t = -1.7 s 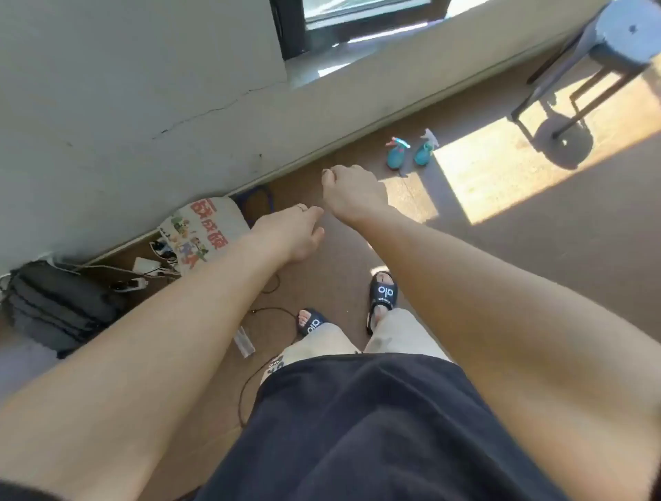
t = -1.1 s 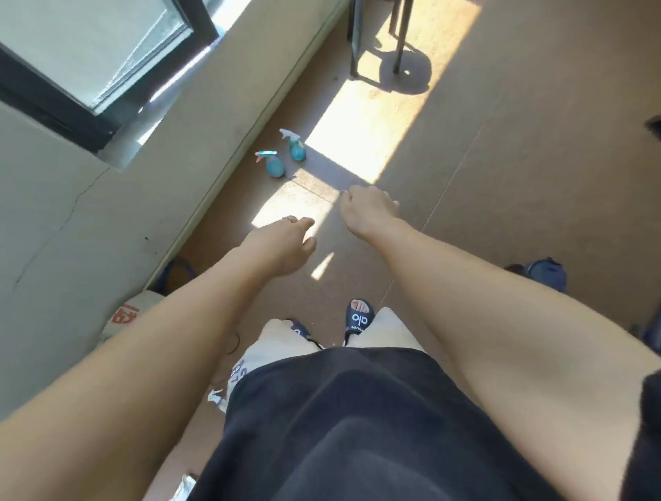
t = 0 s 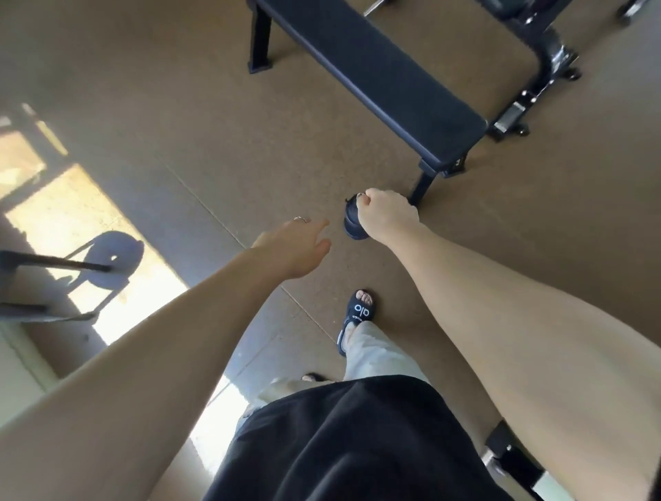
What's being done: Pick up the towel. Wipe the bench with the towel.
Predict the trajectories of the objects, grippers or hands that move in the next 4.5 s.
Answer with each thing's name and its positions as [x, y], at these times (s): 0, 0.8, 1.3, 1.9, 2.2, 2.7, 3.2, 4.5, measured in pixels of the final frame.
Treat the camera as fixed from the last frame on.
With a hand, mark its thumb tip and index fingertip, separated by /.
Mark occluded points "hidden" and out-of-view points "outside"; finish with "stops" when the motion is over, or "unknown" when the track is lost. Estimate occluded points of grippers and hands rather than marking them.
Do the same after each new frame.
dark gray and yellow towel: [356, 214] [356, 214] [356, 214] [365, 200] [402, 172] [429, 130] [435, 130] [445, 124]
left hand: [327, 235]/[326, 213] [361, 143]/[362, 144] [380, 166]/[386, 160] [396, 146]/[413, 128] [398, 140]/[415, 128] [409, 129]/[415, 127] [418, 124]/[416, 124] [417, 120]/[414, 121]
right hand: [368, 192]/[368, 201] [387, 154]/[397, 153] [360, 206]/[367, 197] [362, 202]/[371, 204] [402, 162]/[411, 164] [418, 128]/[428, 126] [421, 130]/[429, 126] [442, 121]/[445, 116]

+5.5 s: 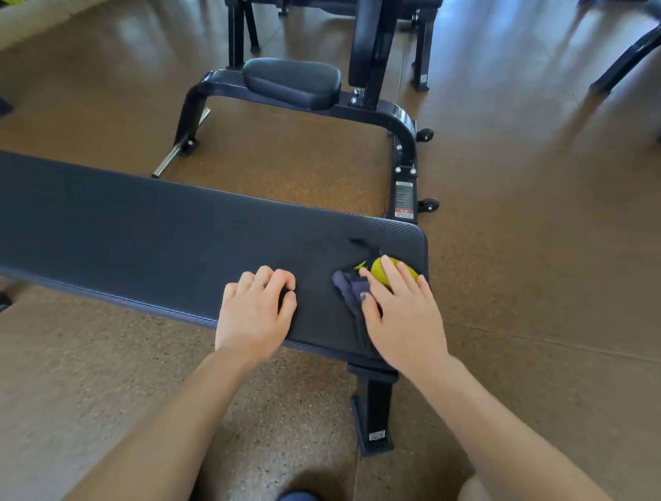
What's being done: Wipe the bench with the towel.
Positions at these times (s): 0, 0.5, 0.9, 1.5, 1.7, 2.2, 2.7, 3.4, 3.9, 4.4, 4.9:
dark gray and yellow towel: [375, 289] [382, 300] [396, 272] [413, 273] [409, 303] [409, 308] [372, 295] [298, 306] [272, 301] [295, 311] [298, 296]
left hand: [285, 289]/[284, 290] [284, 288]/[285, 291] [291, 284]/[285, 290] [297, 280]/[286, 294] [296, 281]/[286, 294] [296, 280]/[286, 293] [295, 279]/[285, 293] [233, 281]/[237, 281] stops
right hand: [371, 293]/[370, 273] [379, 309]/[378, 287] [393, 273]/[401, 252] [411, 271]/[426, 250] [407, 299]/[421, 276] [399, 312]/[425, 284] [350, 308]/[363, 280] [275, 314]/[292, 289] [244, 309]/[263, 287] [273, 316]/[292, 303] [282, 300]/[296, 292]

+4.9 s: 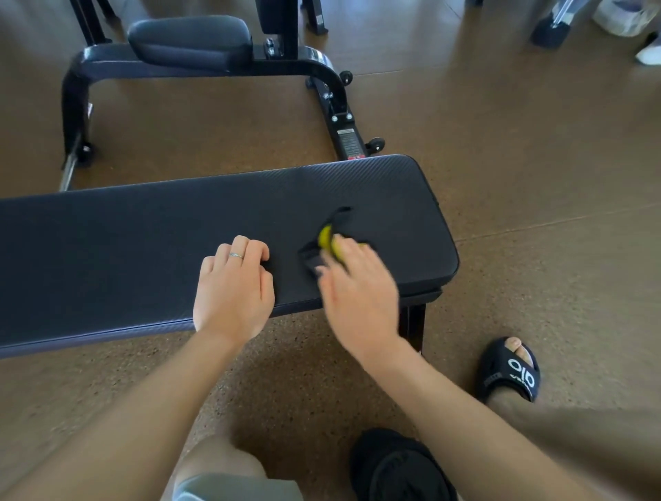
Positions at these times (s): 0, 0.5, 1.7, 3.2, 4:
dark gray and yellow towel: [336, 252] [345, 219] [388, 161] [307, 243] [381, 196]
left hand: [259, 265]/[260, 262] [259, 266]/[260, 264] [253, 269]/[252, 274] stops
right hand: [325, 260]/[329, 250] [340, 230]/[342, 222] [386, 143]/[397, 166] [304, 261]/[307, 238] [377, 215]/[369, 183]

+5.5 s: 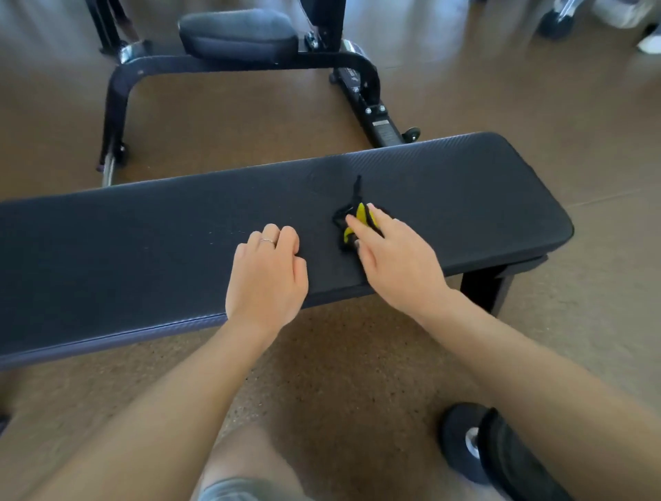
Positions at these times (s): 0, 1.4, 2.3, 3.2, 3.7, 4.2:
dark gray and yellow towel: [360, 225] [368, 219] [377, 181] [281, 156] [353, 145] [398, 142]
right hand: [364, 238]/[358, 215] [373, 231]/[369, 217] [366, 195]/[367, 180] [279, 162]/[283, 171] [354, 155]/[356, 161] [401, 151]/[399, 148]

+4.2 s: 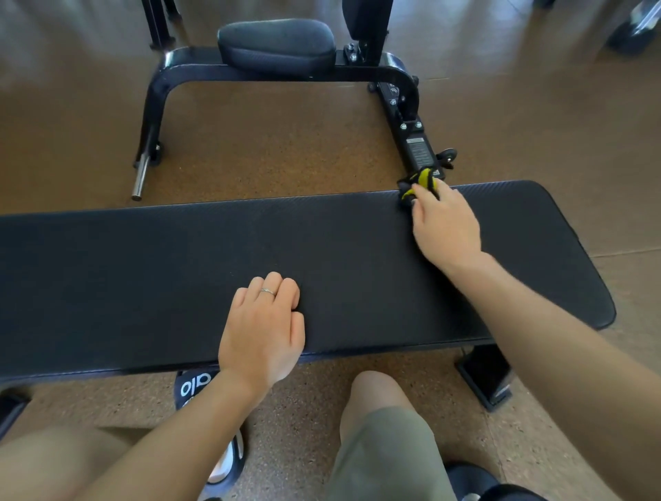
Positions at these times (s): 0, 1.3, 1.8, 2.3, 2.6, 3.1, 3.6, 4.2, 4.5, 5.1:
dark gray and yellow towel: [421, 188] [320, 275] [295, 271] [297, 263] [348, 240] [275, 188] [237, 194] [264, 252] [360, 265] [325, 298]
left hand: [284, 307]/[287, 310] [274, 301]/[274, 303] [209, 291]/[210, 282] [209, 294]/[211, 285] [212, 294]/[214, 284] [205, 297]/[212, 290] [207, 296]/[212, 290] [210, 298]/[213, 288] [153, 311]/[151, 299] [150, 317]/[153, 301]
right hand: [423, 199]/[422, 192] [313, 296]/[315, 270] [286, 287]/[297, 264] [284, 278]/[303, 257] [338, 253]/[347, 237] [279, 198]/[280, 195] [232, 210]/[234, 203] [262, 277]/[265, 255] [345, 288]/[363, 270] [309, 323]/[326, 300]

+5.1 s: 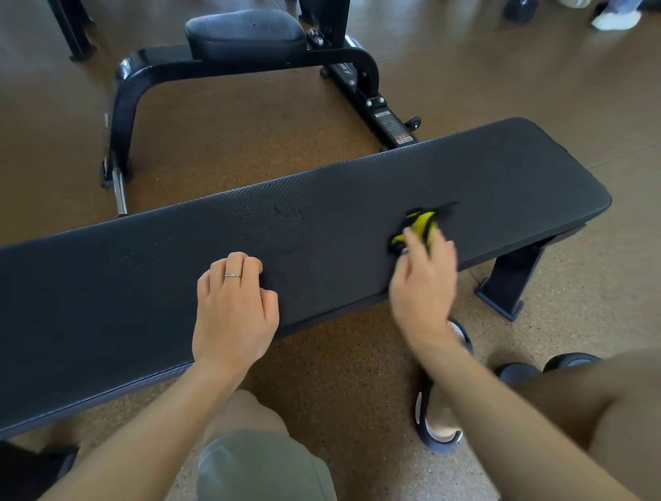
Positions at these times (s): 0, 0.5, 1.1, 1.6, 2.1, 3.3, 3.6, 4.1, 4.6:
dark gray and yellow towel: [416, 231] [401, 229] [337, 252] [374, 254] [349, 249] [409, 245] [317, 273] [271, 241] [268, 200]
right hand: [411, 254]/[413, 235] [399, 249]/[401, 232] [333, 256]/[331, 225] [374, 240]/[373, 229] [343, 264]/[345, 237] [418, 251]/[415, 237] [313, 288]/[309, 274] [272, 256]/[265, 235] [274, 217]/[270, 199]

